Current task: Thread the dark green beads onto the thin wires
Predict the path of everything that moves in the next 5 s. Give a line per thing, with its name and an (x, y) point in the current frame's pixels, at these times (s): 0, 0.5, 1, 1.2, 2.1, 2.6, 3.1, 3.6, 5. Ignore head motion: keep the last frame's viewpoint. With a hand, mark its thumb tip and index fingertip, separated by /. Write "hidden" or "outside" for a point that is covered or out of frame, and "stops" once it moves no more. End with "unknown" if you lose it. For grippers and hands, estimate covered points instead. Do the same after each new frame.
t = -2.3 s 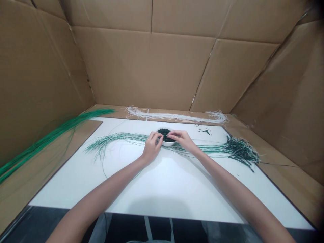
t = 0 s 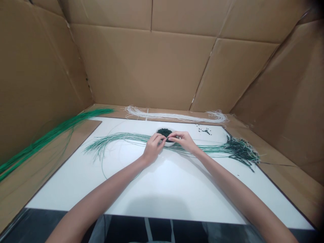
left hand: (165, 140)/(166, 140) (165, 141)/(166, 140) (165, 141)/(167, 140) (165, 141)/(167, 140) (161, 138)/(162, 137) (160, 137)/(161, 136) (162, 139)/(164, 138) stops

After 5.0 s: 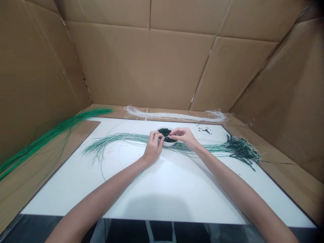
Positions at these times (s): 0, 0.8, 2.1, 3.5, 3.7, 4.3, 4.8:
right hand: (170, 138)/(170, 136) (196, 121)/(194, 121) (169, 137)/(166, 135) stops

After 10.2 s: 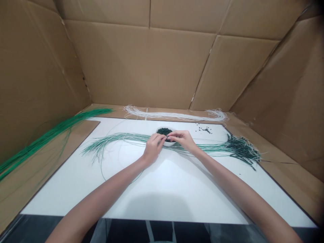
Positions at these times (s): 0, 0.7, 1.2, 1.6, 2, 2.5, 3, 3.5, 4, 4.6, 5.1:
left hand: (165, 140)/(167, 139) (165, 139)/(167, 139) (165, 140)/(167, 139) (165, 140)/(167, 140) (165, 139)/(167, 139) (164, 139)/(167, 138) (164, 139)/(167, 138) (164, 139)/(167, 138) (166, 139)/(166, 139) (157, 133)/(158, 127) (158, 135)/(159, 130)
right hand: (170, 139)/(168, 137) (169, 139)/(167, 137) (169, 138)/(168, 137) (169, 139)/(168, 139) (169, 139)/(168, 137) (170, 138)/(169, 137) (170, 138)/(169, 136) (169, 138)/(167, 136) (170, 137)/(169, 139) (176, 130)/(175, 131) (176, 129)/(176, 131)

